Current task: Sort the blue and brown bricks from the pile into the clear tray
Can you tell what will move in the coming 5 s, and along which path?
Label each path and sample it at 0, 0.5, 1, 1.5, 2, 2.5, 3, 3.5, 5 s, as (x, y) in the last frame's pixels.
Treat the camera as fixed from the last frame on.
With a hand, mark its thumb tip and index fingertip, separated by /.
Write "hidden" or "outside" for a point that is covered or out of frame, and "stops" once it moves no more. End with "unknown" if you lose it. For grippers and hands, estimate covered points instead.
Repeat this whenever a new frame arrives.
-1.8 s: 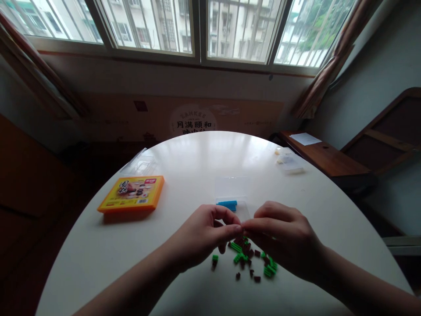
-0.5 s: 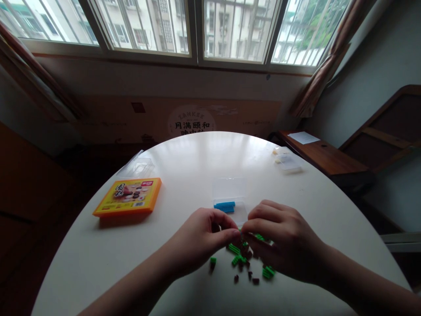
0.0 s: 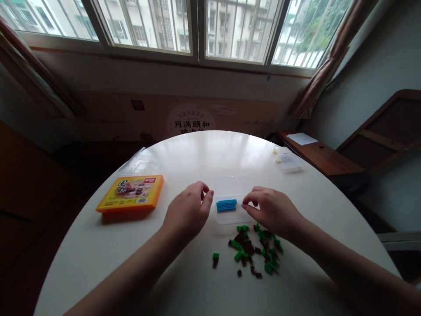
left hand: (212, 193)/(209, 198) (217, 207)/(214, 208) (217, 207)/(215, 210) (217, 208)/(214, 210) (218, 208)/(214, 210) (218, 207)/(215, 210) (212, 204)/(213, 207) (227, 216)/(219, 173) (224, 221)/(224, 213)
right hand: (246, 205)/(244, 208) (241, 204)/(240, 206) (240, 202)/(240, 205) (240, 203)/(240, 206) (240, 203)/(239, 206) (240, 204)/(239, 206) (243, 203)/(242, 204) (256, 190)/(254, 165) (250, 223)/(247, 220)

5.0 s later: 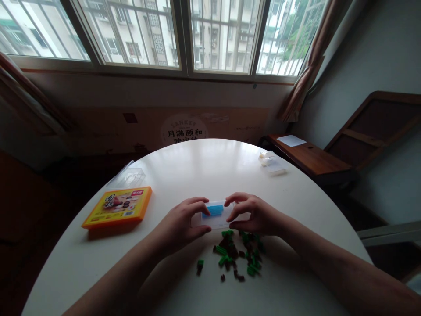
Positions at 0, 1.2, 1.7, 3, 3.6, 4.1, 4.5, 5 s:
clear plastic hinged box with blue bricks: (216, 215) (216, 205) (236, 190) (282, 176) stops
block of blue bricks: (214, 211) (212, 203) (232, 188) (278, 174) stops
left hand: (209, 229)/(209, 220) (207, 217)/(205, 196) (204, 212)/(203, 194) (205, 210)/(205, 197) (205, 211)/(205, 198) (202, 206)/(204, 200) (201, 209)/(206, 204) (157, 171)/(153, 157)
right hand: (234, 229)/(230, 226) (225, 215)/(220, 205) (245, 197)/(238, 195) (295, 180)/(288, 175) (294, 180)/(286, 174) (288, 191)/(277, 187) (262, 196)/(252, 194) (250, 188)/(244, 190)

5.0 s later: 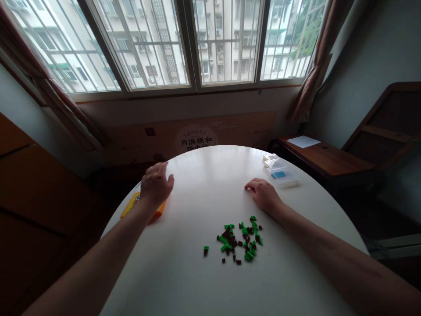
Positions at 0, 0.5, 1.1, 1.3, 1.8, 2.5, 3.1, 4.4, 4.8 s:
clear plastic hinged box: (151, 178) (154, 177) (173, 158) (208, 177) (227, 197) (226, 201) stops
long green brick: (224, 241) (224, 241) (224, 241) (224, 241) (224, 241) (224, 241) (225, 241) hidden (213, 226)
left hand: (172, 175)/(169, 164) (158, 176)/(143, 171) (167, 160)/(169, 155) (203, 173)/(208, 170) (221, 189)/(226, 186) (210, 184)/(207, 171) (221, 236)/(225, 239) (219, 235)/(223, 238) (209, 227)/(207, 228)
right hand: (251, 189)/(246, 190) (251, 187)/(246, 187) (251, 184)/(243, 182) (245, 188)/(238, 182) (239, 201)/(232, 186) (236, 206)/(232, 181) (238, 210)/(235, 187) stops

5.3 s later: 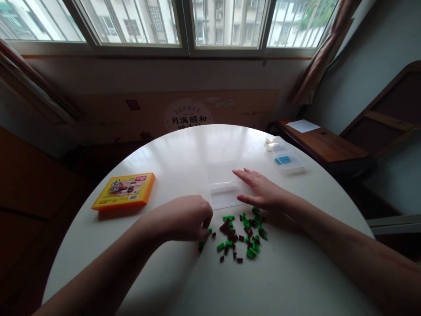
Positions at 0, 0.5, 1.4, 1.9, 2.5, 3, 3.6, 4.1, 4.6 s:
long green brick: (208, 233) (213, 243) stops
long brown brick: hidden (217, 217) (212, 224) (214, 192) (218, 194) (218, 194) (218, 197) (216, 196) (214, 193)
left hand: (203, 233)/(203, 235) (214, 221)/(221, 227) (204, 229)/(213, 226) (214, 198)/(215, 194) (211, 183)/(208, 185) (218, 201)/(218, 182) (221, 207)/(220, 182) (220, 210)/(219, 182) (219, 210)/(219, 181)
right hand: (238, 200)/(233, 173) (238, 200)/(232, 173) (239, 200)/(233, 173) (237, 200)/(232, 173) (237, 201)/(233, 175) (242, 200)/(237, 177) (234, 198)/(221, 200) (228, 198)/(223, 201) (228, 199)/(219, 199)

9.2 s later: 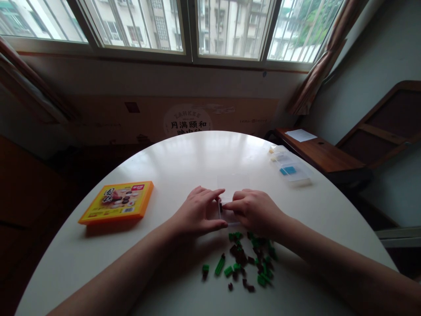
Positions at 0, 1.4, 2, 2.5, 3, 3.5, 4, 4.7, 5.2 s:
small brown brick: hidden hidden hidden (241, 246) (232, 213) (232, 212) (225, 208) stops
right hand: (231, 212)/(226, 214) (258, 261)/(269, 274) (253, 262)/(259, 268) (248, 248)/(247, 251) (237, 213)/(240, 219) (242, 213)/(232, 216) (237, 210)/(231, 214) (234, 210)/(227, 211) (233, 210)/(227, 211)

